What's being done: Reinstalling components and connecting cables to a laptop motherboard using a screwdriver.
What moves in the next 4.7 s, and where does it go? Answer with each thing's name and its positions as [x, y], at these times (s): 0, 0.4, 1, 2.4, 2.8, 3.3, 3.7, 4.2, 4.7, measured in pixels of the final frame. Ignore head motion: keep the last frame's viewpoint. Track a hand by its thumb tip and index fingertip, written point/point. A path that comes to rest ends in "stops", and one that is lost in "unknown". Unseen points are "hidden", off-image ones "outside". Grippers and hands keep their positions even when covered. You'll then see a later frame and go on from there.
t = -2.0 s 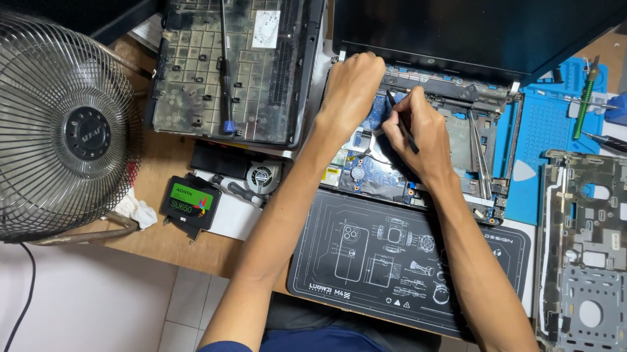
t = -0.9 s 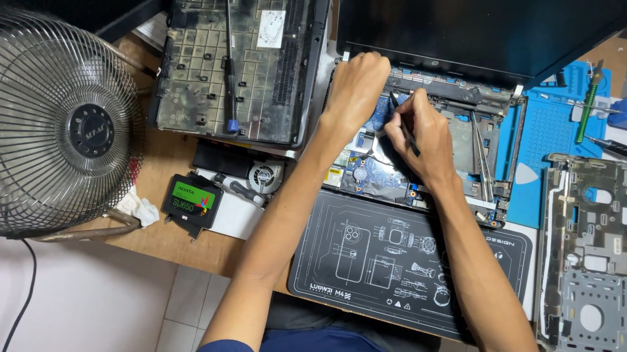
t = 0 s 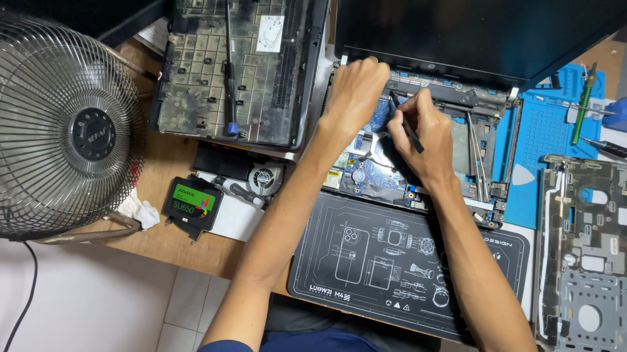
left hand: [361, 84]/[373, 91] [362, 85]/[374, 89] [366, 82]/[376, 81] [384, 89]/[390, 64] [383, 88]/[391, 67] stops

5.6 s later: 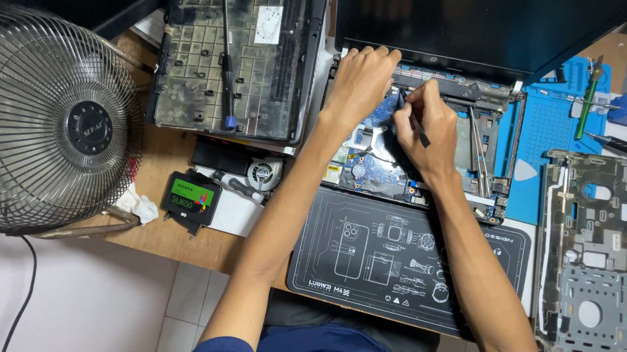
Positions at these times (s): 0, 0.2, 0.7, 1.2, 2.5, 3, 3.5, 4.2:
black plastic spudger: [413, 119] [415, 116] [417, 114] [421, 112] [421, 110] [417, 111] [423, 105] [424, 106]
black display cable: [396, 89] [397, 88] [398, 85] [395, 61] [382, 46] [374, 66] [368, 85] [362, 82]
left hand: [385, 76]/[391, 64] [389, 82]/[393, 67] [385, 72]/[392, 69] [386, 57]/[390, 41] [363, 63]/[369, 29] [362, 70]/[365, 45] [342, 69]/[354, 59] [331, 79]/[335, 55]
right hand: [408, 107]/[413, 106] [409, 103]/[413, 103] [411, 100]/[414, 101] [416, 98]/[418, 98] [416, 98]/[418, 98] [412, 99]/[415, 98] [418, 93]/[420, 89] [420, 96]/[420, 94]

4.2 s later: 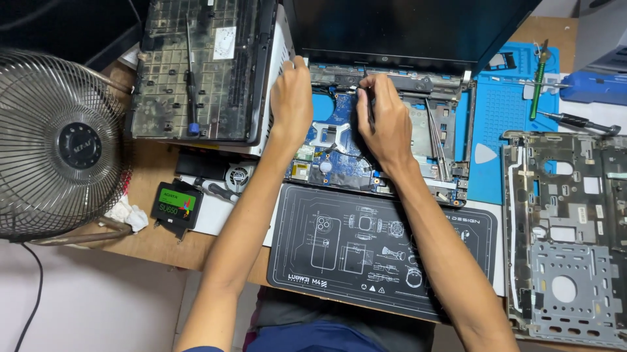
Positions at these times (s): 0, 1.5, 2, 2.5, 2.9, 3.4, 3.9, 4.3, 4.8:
black plastic spudger: [368, 100] [530, 65] [529, 59] [538, 58] [495, 66] [380, 84] [386, 85] stops
left hand: [295, 86]/[296, 64] [305, 91]/[306, 78] [297, 92]/[304, 69] [304, 83]/[309, 87] [305, 83]/[311, 90] [304, 83]/[312, 89] [299, 84]/[305, 72] [302, 82]/[310, 85] [299, 77]/[307, 75]
right hand: [363, 91]/[364, 90] [505, 52]/[520, 63] [502, 48]/[514, 54] [514, 48]/[521, 54] [476, 54]/[472, 56] [368, 94]/[363, 92] [372, 91]/[369, 90] stops

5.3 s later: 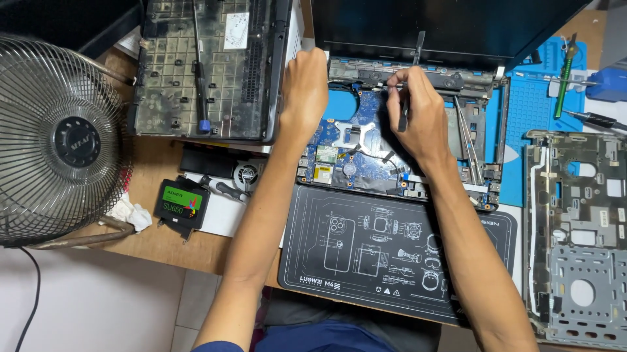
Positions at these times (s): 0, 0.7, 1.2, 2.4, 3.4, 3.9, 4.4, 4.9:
black plastic spudger: [411, 81] [409, 82] [409, 82] [409, 82] [399, 93] [372, 99] [373, 107] [370, 117]
black display cable: [344, 83] [348, 84] [347, 84] [349, 84] [347, 82] [344, 51] [345, 58] [347, 61]
left hand: [308, 74]/[318, 77] [312, 73]/[321, 80] [313, 73]/[320, 78] [313, 74]/[322, 80] [316, 80]/[331, 60] [313, 69]/[324, 62] [320, 66]/[329, 66] [315, 71]/[330, 65]
right hand: [395, 88]/[393, 88] [393, 88]/[391, 89] [394, 90]/[390, 89] [393, 89]/[389, 88] [392, 85]/[390, 77] [370, 103]/[367, 100] [369, 106]/[374, 105] [362, 114]/[363, 112]

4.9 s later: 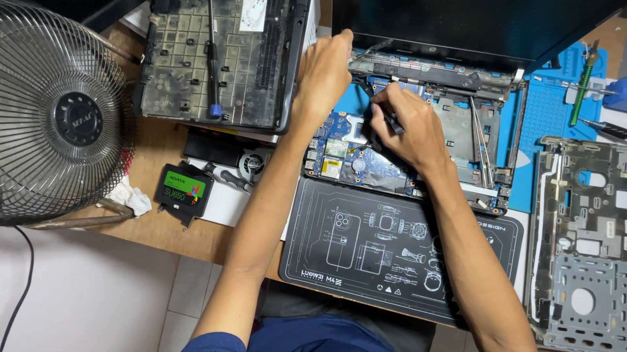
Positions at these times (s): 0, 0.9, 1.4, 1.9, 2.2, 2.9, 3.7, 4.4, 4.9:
black display cable: [364, 53] [366, 55] [357, 72] stops
left hand: [330, 61]/[345, 55] [329, 62]/[344, 56] [322, 64]/[333, 63] [325, 68]/[335, 75] stops

